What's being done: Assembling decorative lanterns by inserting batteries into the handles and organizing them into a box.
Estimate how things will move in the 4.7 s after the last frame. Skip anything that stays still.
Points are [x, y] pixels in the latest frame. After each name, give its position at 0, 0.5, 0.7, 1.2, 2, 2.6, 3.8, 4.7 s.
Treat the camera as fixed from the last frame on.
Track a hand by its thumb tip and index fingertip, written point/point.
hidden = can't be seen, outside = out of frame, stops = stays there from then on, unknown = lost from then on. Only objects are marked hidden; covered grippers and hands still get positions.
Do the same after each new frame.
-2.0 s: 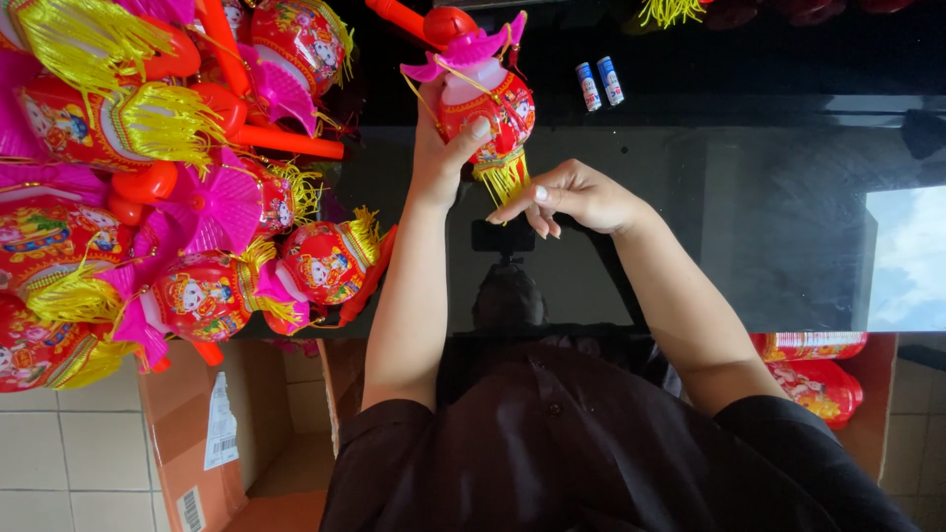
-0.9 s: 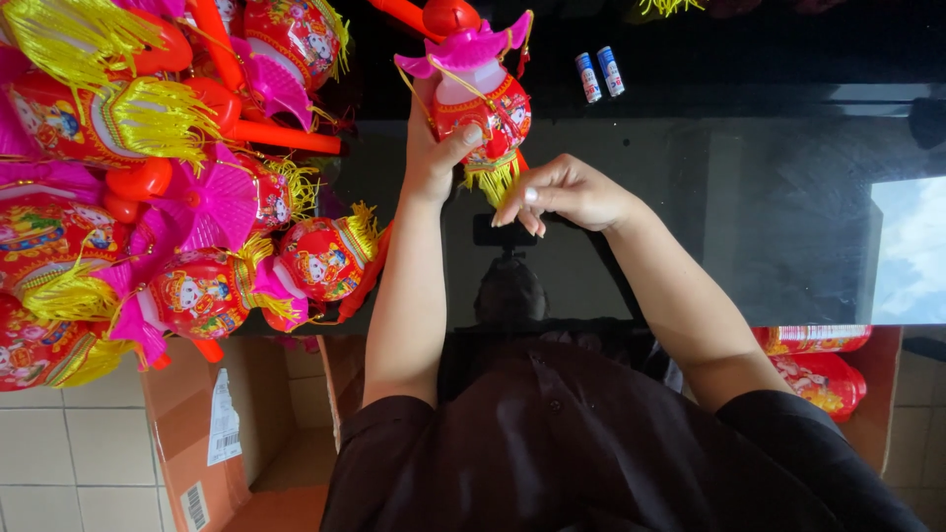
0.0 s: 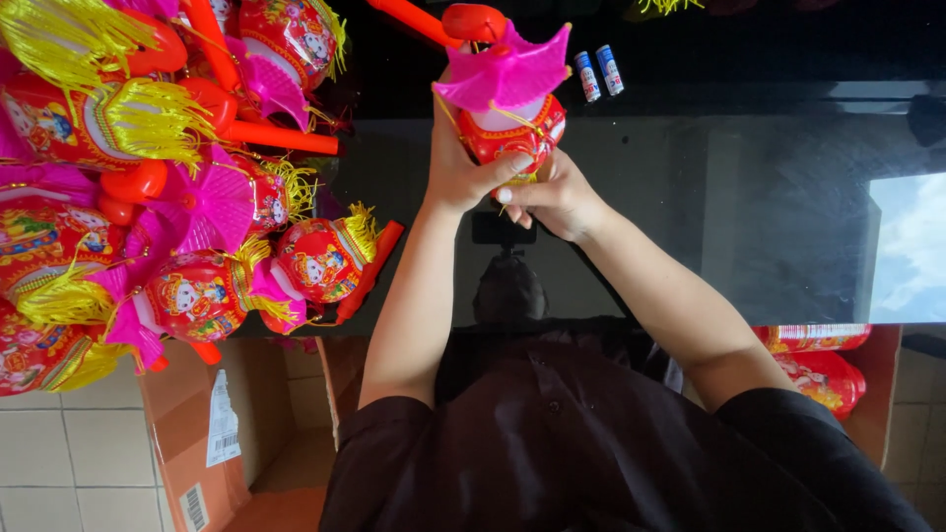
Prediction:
red lantern with pink roof and yellow tassel: [506, 115] [500, 115] [480, 105] [460, 102] [470, 106] [466, 102] [478, 104] [487, 104]
red tubular lantern handle: [505, 181] [493, 190] [491, 186] [487, 177] [496, 178] [502, 179] hidden [537, 133]
left hand: [521, 156]/[471, 57] [500, 148]/[469, 74] [478, 135]/[447, 68] [452, 130]/[423, 61] [460, 133]/[436, 66] [454, 135]/[433, 63] [478, 138]/[413, 45] [472, 161]/[476, 92]
right hand: [496, 195]/[502, 188] [503, 180]/[514, 191] [497, 186]/[475, 200] [536, 200]/[531, 198] [514, 201]/[494, 208] [538, 160]/[540, 137] [532, 175]/[531, 130] [493, 200]/[506, 189]

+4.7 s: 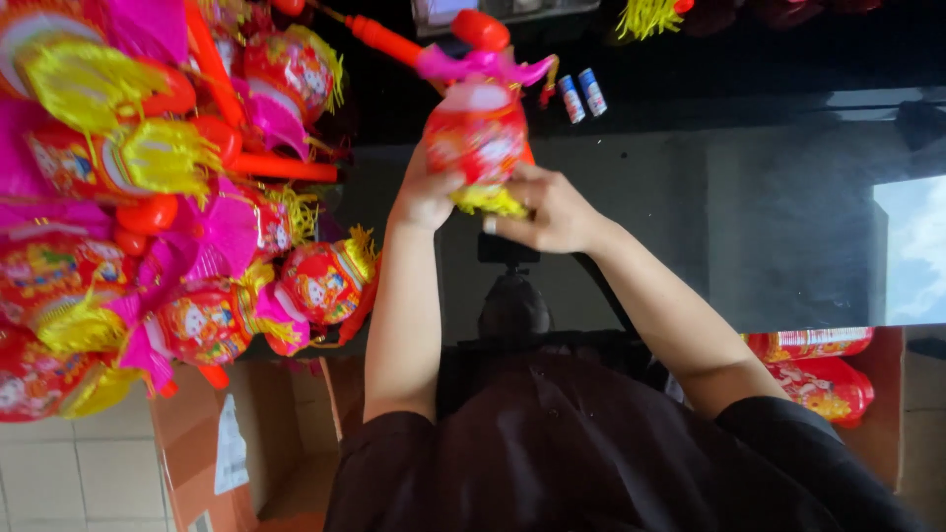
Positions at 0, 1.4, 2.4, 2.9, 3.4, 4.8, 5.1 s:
red lantern with pink roof and yellow tassel: [475, 130] [463, 126] [466, 144] [469, 146] [473, 148] [455, 146] [431, 154]
red tubular lantern handle: [523, 154] [585, 112] [562, 133] [566, 132] [573, 130] [557, 134] [554, 140]
left hand: [463, 183]/[464, 119] [455, 178]/[438, 95] [444, 166]/[450, 106] [448, 171]/[452, 107] [451, 172]/[459, 111] [475, 145]/[426, 133] [552, 200]/[532, 178]
right hand: [485, 218]/[497, 208] [598, 108]/[564, 93] [572, 115]/[542, 132] [573, 114]/[543, 118] [578, 110]/[548, 121] [558, 112]/[530, 107] [548, 125]/[528, 119]

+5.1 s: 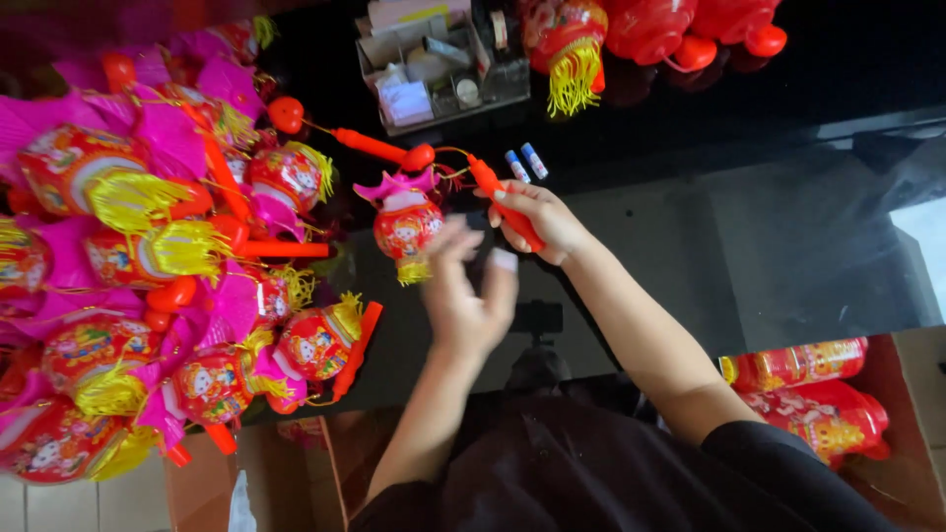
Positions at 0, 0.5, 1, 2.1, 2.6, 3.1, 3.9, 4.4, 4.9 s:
red tubular lantern handle: [506, 204] [523, 217] [524, 223] [509, 221] [516, 226] [512, 223] [506, 213] [481, 218] [477, 213]
left hand: [494, 251]/[473, 234] [513, 204]/[518, 186] [493, 209]/[504, 196] [475, 202]/[492, 192] [485, 205]/[500, 194] [488, 206]/[499, 196] [486, 201]/[506, 201] [469, 210]/[483, 220] [466, 213]/[475, 222]
right hand: [497, 193]/[482, 190] [534, 226]/[522, 208] [536, 240]/[548, 227] [524, 250]/[528, 214] [523, 261]/[526, 214] [531, 237]/[530, 224] [510, 239]/[507, 237] [513, 181]/[516, 162] [516, 166]/[508, 142]

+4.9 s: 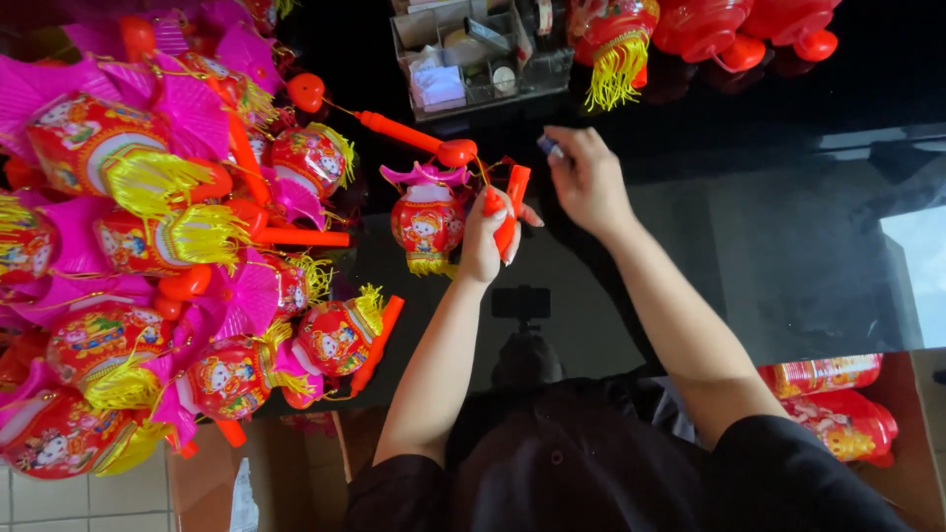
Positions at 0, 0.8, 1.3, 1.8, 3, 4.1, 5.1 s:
blue and white AA battery: [551, 148] [559, 170] hidden hidden hidden hidden hidden
blue and white AA battery: hidden hidden hidden [586, 157] [531, 172] hidden hidden
left hand: [501, 206]/[508, 217] [508, 207]/[514, 211] [503, 200]/[506, 209] [508, 201]/[512, 210] [501, 194]/[510, 201] [510, 187]/[518, 182] [517, 186]/[511, 166]
right hand: [553, 159]/[547, 134] [570, 161]/[580, 151] [562, 151]/[568, 123] [581, 158]/[579, 134] [521, 200]/[533, 135] [526, 224]/[530, 198] [539, 218]/[541, 202]

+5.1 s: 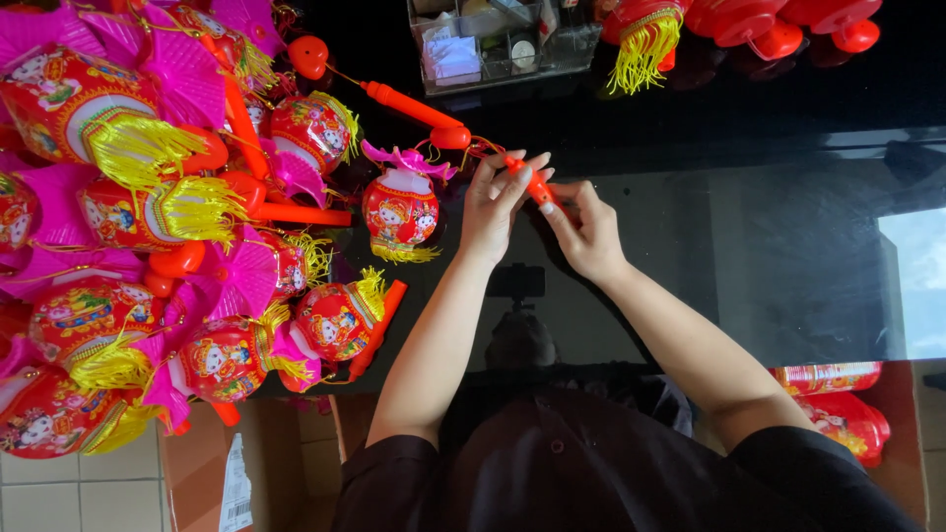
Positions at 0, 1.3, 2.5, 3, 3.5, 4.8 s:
red tubular lantern handle: [538, 189] [538, 198] [544, 198] [546, 204] [549, 211] [555, 218]
left hand: [530, 171]/[525, 148] [541, 181]/[532, 150] [540, 185]/[539, 155] [541, 185]/[535, 161] stops

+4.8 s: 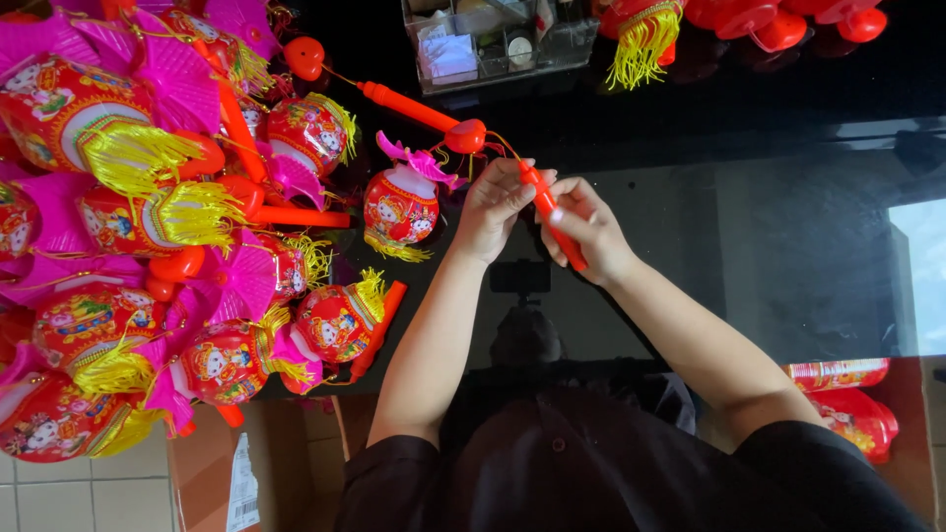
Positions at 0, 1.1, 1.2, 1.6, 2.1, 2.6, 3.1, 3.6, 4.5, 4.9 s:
red lantern with pink roof and yellow tassel: [402, 204] [402, 204] [402, 204] [402, 204] [402, 204] [402, 204] [402, 204] [402, 204] [413, 196] [484, 182]
red tubular lantern handle: [553, 217] [553, 219] [551, 219] [552, 216] [549, 214] [548, 214] [546, 212] [547, 215] [573, 180] [601, 198]
left hand: [538, 190]/[534, 162] [538, 188]/[542, 162] [538, 186]/[541, 161] [538, 186]/[543, 160] [538, 186]/[544, 164] [539, 187]/[545, 163] [537, 185]/[544, 161] [536, 185]/[544, 162] [567, 242]/[570, 207] [500, 227]/[450, 157]
right hand: [551, 210]/[549, 196] [556, 192]/[536, 217] [556, 193]/[537, 215] [558, 194]/[535, 215] [555, 196]/[533, 211] [557, 194]/[531, 218] [556, 194]/[532, 215] [555, 194]/[531, 215] [570, 196]/[562, 189] [601, 218]/[592, 188]

